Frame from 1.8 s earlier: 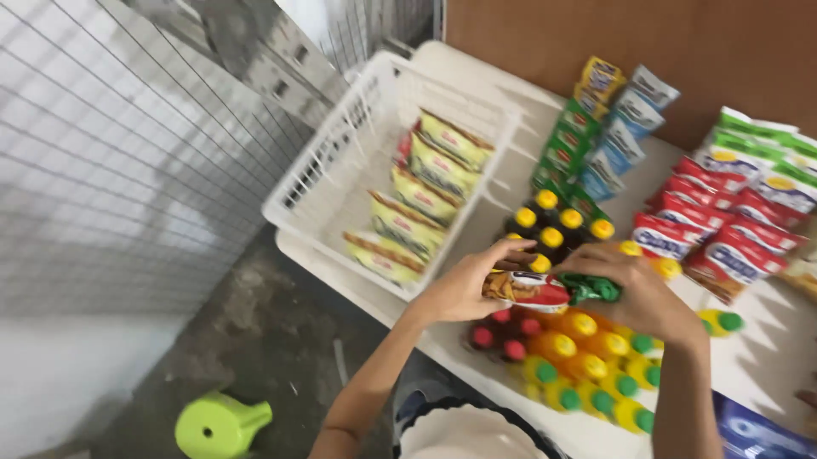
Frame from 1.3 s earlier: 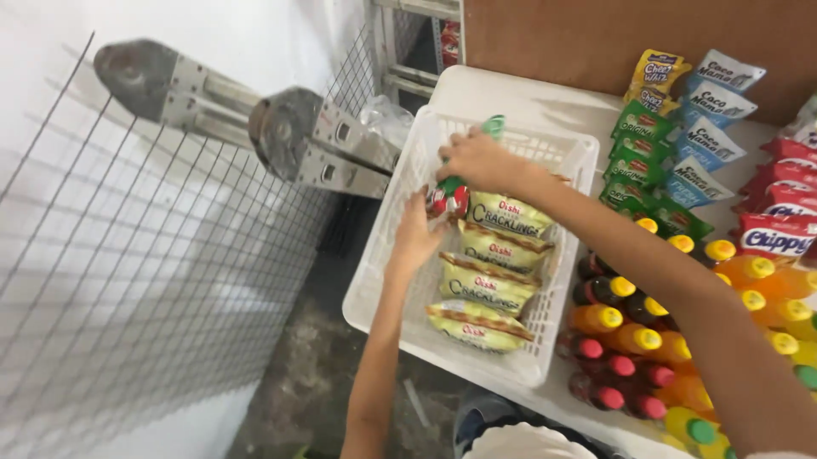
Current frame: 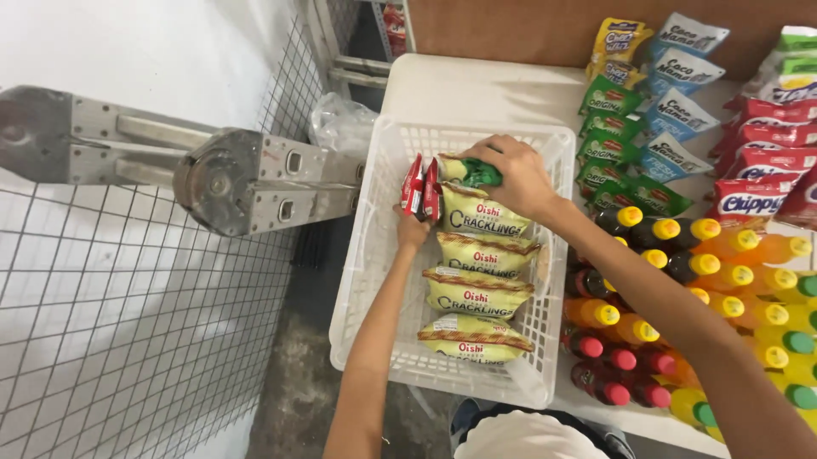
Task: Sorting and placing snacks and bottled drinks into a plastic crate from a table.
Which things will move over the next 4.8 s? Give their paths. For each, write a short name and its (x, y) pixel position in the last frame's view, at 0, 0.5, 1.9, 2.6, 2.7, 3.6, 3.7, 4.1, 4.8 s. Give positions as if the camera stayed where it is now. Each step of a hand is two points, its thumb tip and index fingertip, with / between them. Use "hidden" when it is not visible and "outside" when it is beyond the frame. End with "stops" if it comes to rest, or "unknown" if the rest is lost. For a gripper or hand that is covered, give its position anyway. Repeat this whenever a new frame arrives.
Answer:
green patterned cloth: (480, 172) (676, 216) outside outside outside outside outside outside outside
red Chippy snack bag: (749, 203) (749, 203) outside outside outside outside outside outside outside
left hand: (430, 217)/(402, 201) (419, 222)/(411, 219) outside/(801, 170) outside/(765, 261) outside/(764, 261) outside/(784, 315) outside/(780, 316) outside/(811, 324) outside
right hand: (479, 186)/(464, 157) (650, 217)/(666, 187) outside outside outside outside outside (800, 440)/outside outside

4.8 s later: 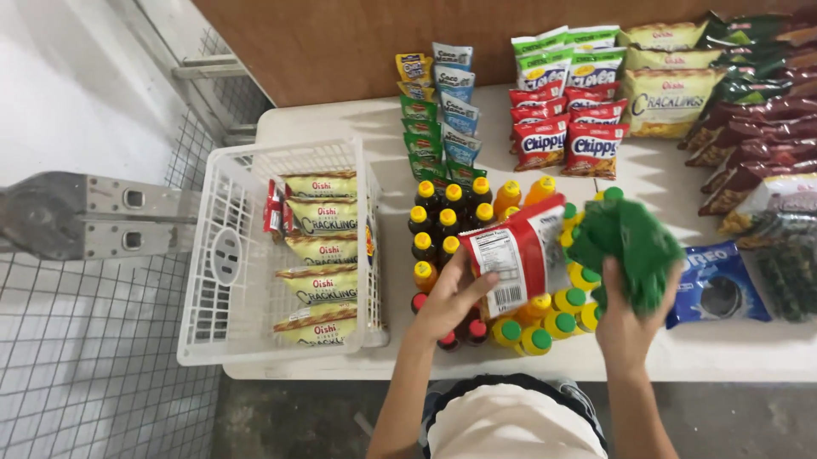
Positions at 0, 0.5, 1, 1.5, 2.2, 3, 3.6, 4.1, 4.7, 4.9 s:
green patterned cloth: (628, 249) (482, 268) (314, 252) (276, 261) (297, 215) (322, 212) (367, 216) (581, 145) (739, 237) (719, 254)
red Chippy snack bag: (517, 255) (390, 298) (221, 280) (259, 263) (289, 244) (285, 247) (280, 249) (303, 193) hidden hidden
left hand: (495, 278)/(494, 243) (444, 322)/(439, 258) (280, 285)/(264, 246) (278, 275)/(268, 269) (313, 263)/(310, 258) (303, 257)/(301, 266) (286, 239)/(271, 238) (472, 183)/(469, 155) (593, 136)/(605, 124) (582, 150)/(595, 130)
right hand: (609, 268)/(662, 240) (461, 287)/(472, 238) (342, 233)/(295, 232) (266, 243)/(263, 250) (310, 212)/(291, 200) (337, 217)/(318, 198) (374, 221)/(352, 197) (599, 129)/(602, 121) (756, 228)/(740, 226) (732, 246)/(716, 243)

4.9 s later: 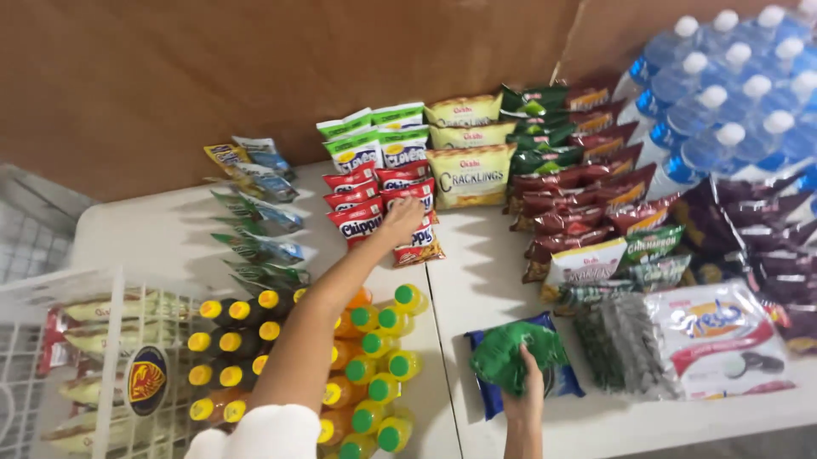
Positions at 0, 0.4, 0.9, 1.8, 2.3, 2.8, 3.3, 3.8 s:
green patterned cloth: (516, 354) (512, 282) (376, 387) outside outside outside outside (34, 379)
red Chippy snack bag: (416, 238) (444, 237) (336, 384) outside outside outside outside outside
left hand: (405, 233)/(416, 211) (448, 251)/(409, 201) (339, 404)/(327, 349) outside outside outside outside outside
right hand: (524, 346)/(516, 340) (525, 267)/(533, 278) (385, 377)/(381, 343) outside outside outside outside (53, 380)/(16, 382)

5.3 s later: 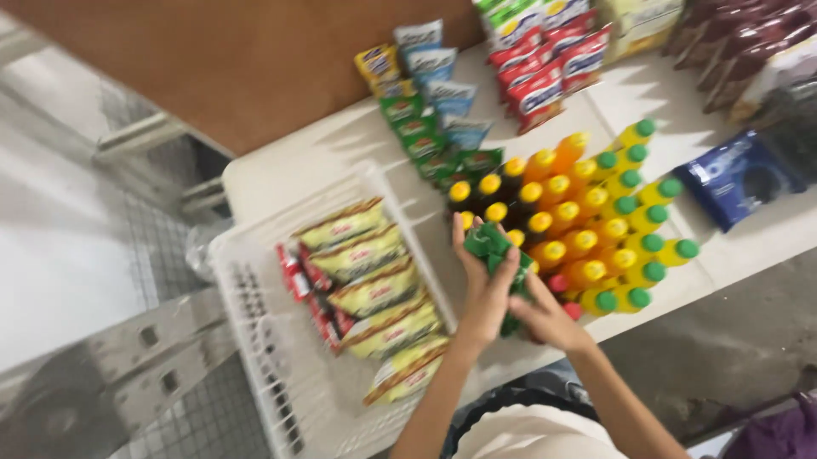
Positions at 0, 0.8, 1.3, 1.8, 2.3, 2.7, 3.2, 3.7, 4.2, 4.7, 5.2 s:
green patterned cloth: (498, 261) (780, 146) (751, 67) (717, 86) (680, 156) (642, 274) (506, 302) (391, 350) (331, 367) (362, 321) (364, 323)
red Chippy snack bag: (537, 98) (540, 97) (593, 79) (630, 125) (662, 195) (569, 265) (517, 376) (377, 408) (314, 390) (348, 367) (355, 367)
left hand: (519, 251)/(457, 214) (530, 105)/(525, 76) (608, 86)/(573, 70) (656, 131)/(616, 115) (648, 207)/(630, 160) (569, 280)/(497, 229) (549, 415)/(441, 303) (417, 452)/(309, 361) (348, 426)/(274, 374) (357, 385)/(352, 386) (360, 388)/(359, 389)
right hand: (507, 293)/(504, 260) (804, 121)/(785, 121) (750, 58)/(755, 44) (703, 92)/(712, 75) (683, 194)/(676, 139) (642, 338)/(630, 246) (514, 326)/(488, 302) (396, 362)/(360, 326) (338, 379)/(305, 372) (350, 347)/(346, 351) (346, 349)/(350, 344)

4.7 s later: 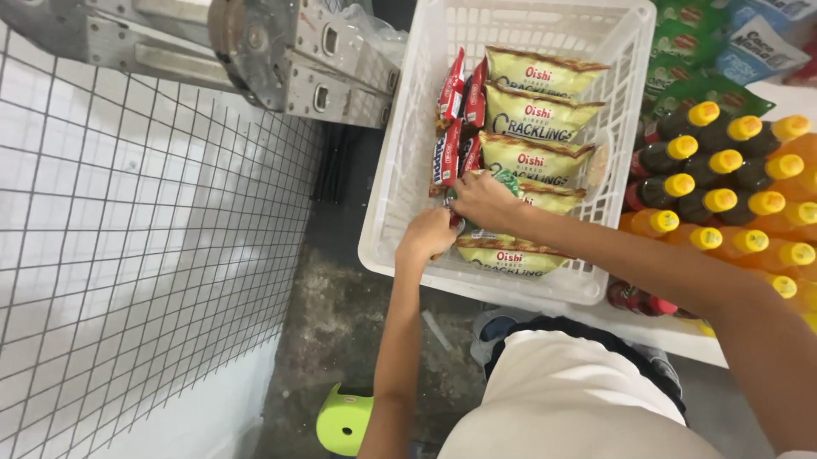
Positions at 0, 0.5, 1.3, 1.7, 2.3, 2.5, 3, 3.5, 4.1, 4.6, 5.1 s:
green patterned cloth: (503, 182) (496, 187) (484, 200) (584, 207) outside outside outside outside outside outside outside
left hand: (457, 233)/(446, 232) (451, 240)/(445, 241) (452, 237)/(450, 237) (450, 234)/(450, 228) outside outside outside outside outside outside outside
right hand: (474, 198)/(467, 199) (464, 198)/(470, 197) (492, 199)/(468, 190) (571, 219)/(558, 179) outside outside outside outside outside outside outside

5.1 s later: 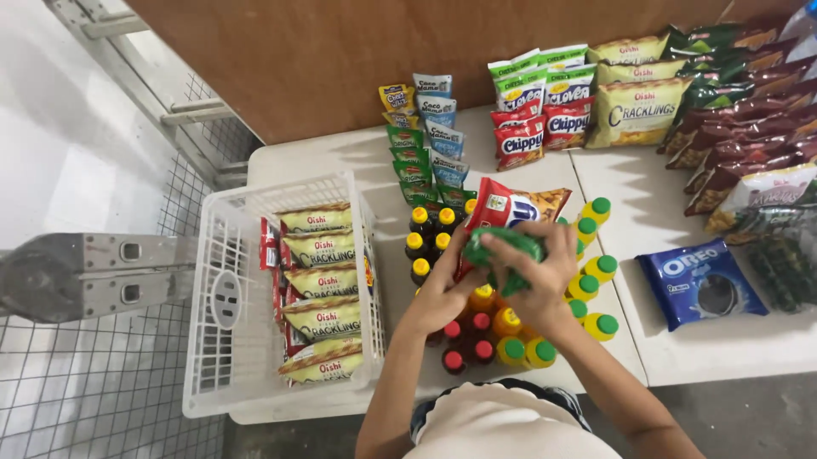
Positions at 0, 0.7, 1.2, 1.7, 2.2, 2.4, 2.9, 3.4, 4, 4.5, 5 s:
green patterned cloth: (504, 255) (541, 208) (566, 241) (524, 239) (396, 210) (319, 269) (276, 318) (292, 326) (317, 292) (472, 269) (542, 277)
red Chippy snack bag: (513, 214) (480, 232) (523, 192) (478, 189) (388, 245) (336, 287) (272, 370) (286, 377) (276, 351) stops
left hand: (483, 271)/(476, 218) (466, 260)/(445, 214) (451, 224)/(453, 188) (483, 254)/(452, 189) (380, 296)/(357, 240) (303, 329)/(294, 278) (219, 389)/(186, 351) (229, 376)/(207, 344) (287, 330)/(264, 301) (482, 265)/(472, 243) (553, 255)/(551, 267)
right hand: (490, 249)/(483, 238) (524, 202)/(517, 192) (519, 237)/(558, 174) (502, 228)/(520, 222) (392, 224)/(377, 178) (343, 295)/(303, 265) (270, 357)/(265, 359) (278, 352)/(265, 350) (307, 295)/(305, 270) (507, 277)/(489, 253) (688, 263)/(687, 251)

